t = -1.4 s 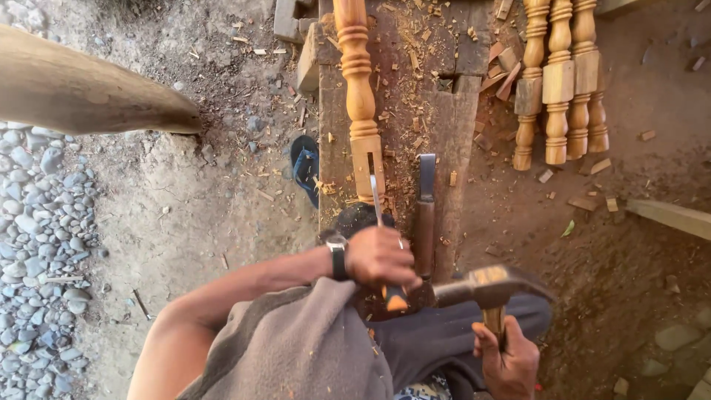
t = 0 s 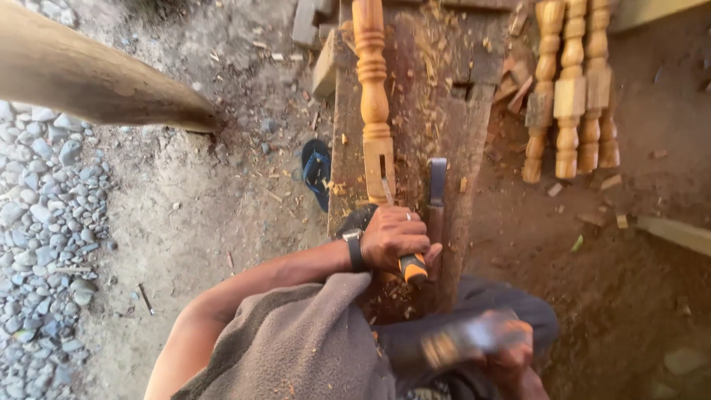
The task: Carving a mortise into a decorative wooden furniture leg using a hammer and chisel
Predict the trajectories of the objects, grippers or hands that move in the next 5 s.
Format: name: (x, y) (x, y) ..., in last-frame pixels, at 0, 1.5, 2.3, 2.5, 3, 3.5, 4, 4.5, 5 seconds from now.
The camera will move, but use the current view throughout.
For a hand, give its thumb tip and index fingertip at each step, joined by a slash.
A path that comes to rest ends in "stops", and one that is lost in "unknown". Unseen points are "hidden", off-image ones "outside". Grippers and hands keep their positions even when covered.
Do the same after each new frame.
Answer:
claw hammer with wooden handle: (469, 341) (435, 285) (441, 325) (453, 326) (440, 309) (449, 292) (473, 323) (457, 315) (462, 340)
narrow chisel with orange and black handle: (399, 230) (387, 226) (387, 225) (389, 221) (387, 217) (380, 212) (317, 158) (344, 153) (384, 196)
turned wooden furniture leg with mortise: (375, 122) (375, 122) (375, 122) (375, 122) (375, 122) (375, 122) (374, 140) (384, 131) (390, 130)
left hand: (435, 241)/(412, 249) (413, 250)/(400, 251) (414, 260)/(400, 249) (411, 248)/(400, 247) (410, 243)/(400, 241) (399, 247)/(384, 244) (390, 142)/(351, 93) (402, 143)/(386, 86) (419, 227)/(412, 227)
right hand: (465, 346)/(475, 338) (433, 292)/(452, 292) (442, 316)/(446, 319) (447, 312)/(451, 309) (442, 298)/(451, 303) (441, 302)/(460, 309) (468, 333)/(478, 338) (449, 327)/(466, 336) (451, 339)/(474, 326)

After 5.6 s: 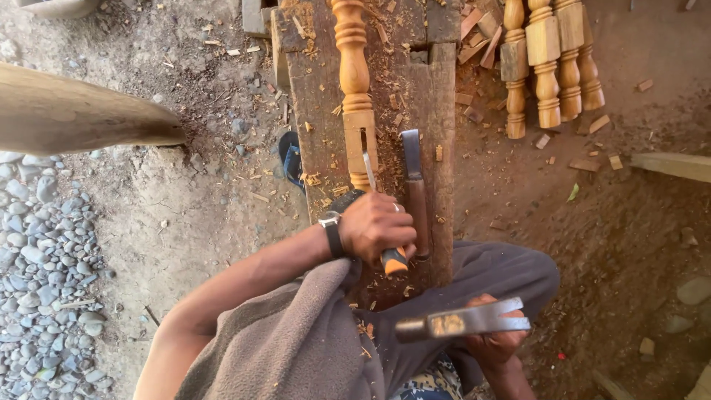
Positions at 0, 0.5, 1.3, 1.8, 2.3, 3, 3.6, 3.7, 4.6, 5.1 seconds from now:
claw hammer with wooden handle: (467, 324) (452, 336) (435, 276) (435, 274) (443, 295) (473, 264) (463, 279) (463, 278) (433, 195) (408, 149)
narrow chisel with orange and black handle: (380, 213) (377, 212) (376, 210) (376, 210) (373, 206) (368, 124) (332, 113) (334, 108) (363, 136) (364, 117)
left hand: (414, 238)/(397, 240) (404, 240)/(395, 236) (398, 243)/(392, 236) (397, 243)/(391, 235) (391, 237)/(388, 230) (385, 129)/(395, 100) (372, 114)/(357, 119) (375, 106)/(362, 114) (399, 130)/(382, 135) (388, 134)/(375, 124)
right hand: (454, 315)/(464, 314) (428, 317)/(454, 314) (425, 288)/(454, 282) (431, 263)/(459, 268) (428, 282)/(444, 272) (465, 298)/(465, 308) (451, 310)/(455, 312) (452, 308)/(456, 312) (446, 224)/(456, 226) (455, 207)/(460, 172)

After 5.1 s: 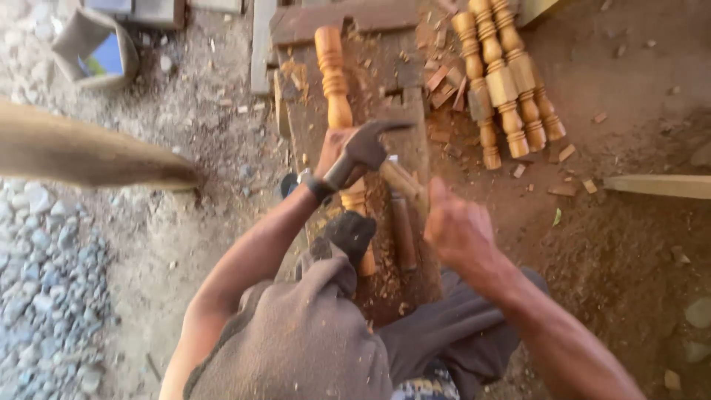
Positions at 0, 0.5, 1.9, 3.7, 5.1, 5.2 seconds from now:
claw hammer with wooden handle: (389, 169) (460, 238) (451, 246) (418, 200) (457, 251) (451, 248)
narrow chisel with orange and black handle: (350, 140) (350, 126) (352, 125) hidden (305, 184) (308, 181)
left hand: (373, 160)/(362, 153) (367, 112)/(365, 132) (383, 132)/(365, 137) (392, 196)/(374, 192) (349, 180)/(343, 178) (353, 179)/(348, 178)
right hand: (432, 215)/(434, 186) (460, 283)/(466, 280) (449, 289)/(454, 292) (449, 243)/(454, 230) (447, 288)/(460, 296) (444, 288)/(456, 294)

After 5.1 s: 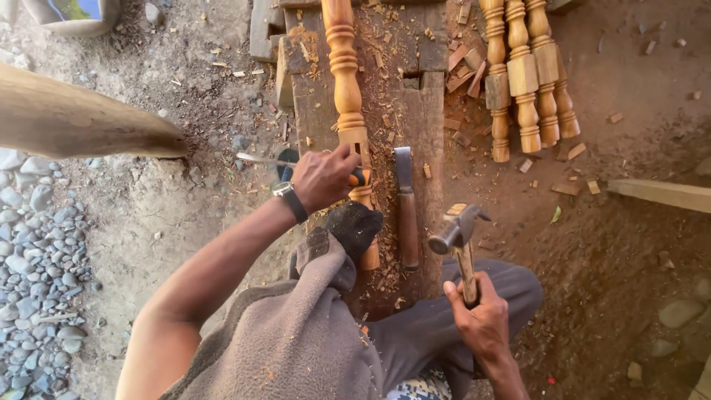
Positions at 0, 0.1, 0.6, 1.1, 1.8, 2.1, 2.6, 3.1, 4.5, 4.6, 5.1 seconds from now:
claw hammer with wooden handle: (462, 250) (456, 246) (462, 288) (429, 281) (448, 295) (454, 292) (454, 313) (428, 285) (421, 277) stops
narrow chisel with orange and black handle: (304, 167) (308, 163) (358, 181) (309, 158) (377, 220) (376, 220) (374, 217) (374, 221) (368, 218) (368, 213) (362, 159)
left hand: (352, 165)/(346, 163) (356, 163)/(351, 162) (398, 189)/(394, 192) (358, 160)/(348, 157) (415, 251)/(396, 248) (415, 245)/(396, 246) (409, 231)/(392, 236) (399, 244)/(392, 241) (392, 242)/(384, 240) (392, 241)/(384, 236) (392, 167)/(379, 173)
right hand: (448, 287)/(461, 297) (445, 287)/(456, 294) (449, 303)/(458, 309) (422, 297)/(437, 307) (434, 308)/(455, 324) (437, 309)/(459, 324) (442, 306)/(462, 311) (430, 296)/(454, 296) (420, 289)/(444, 289) (418, 289)/(441, 283) (414, 292)/(432, 289)

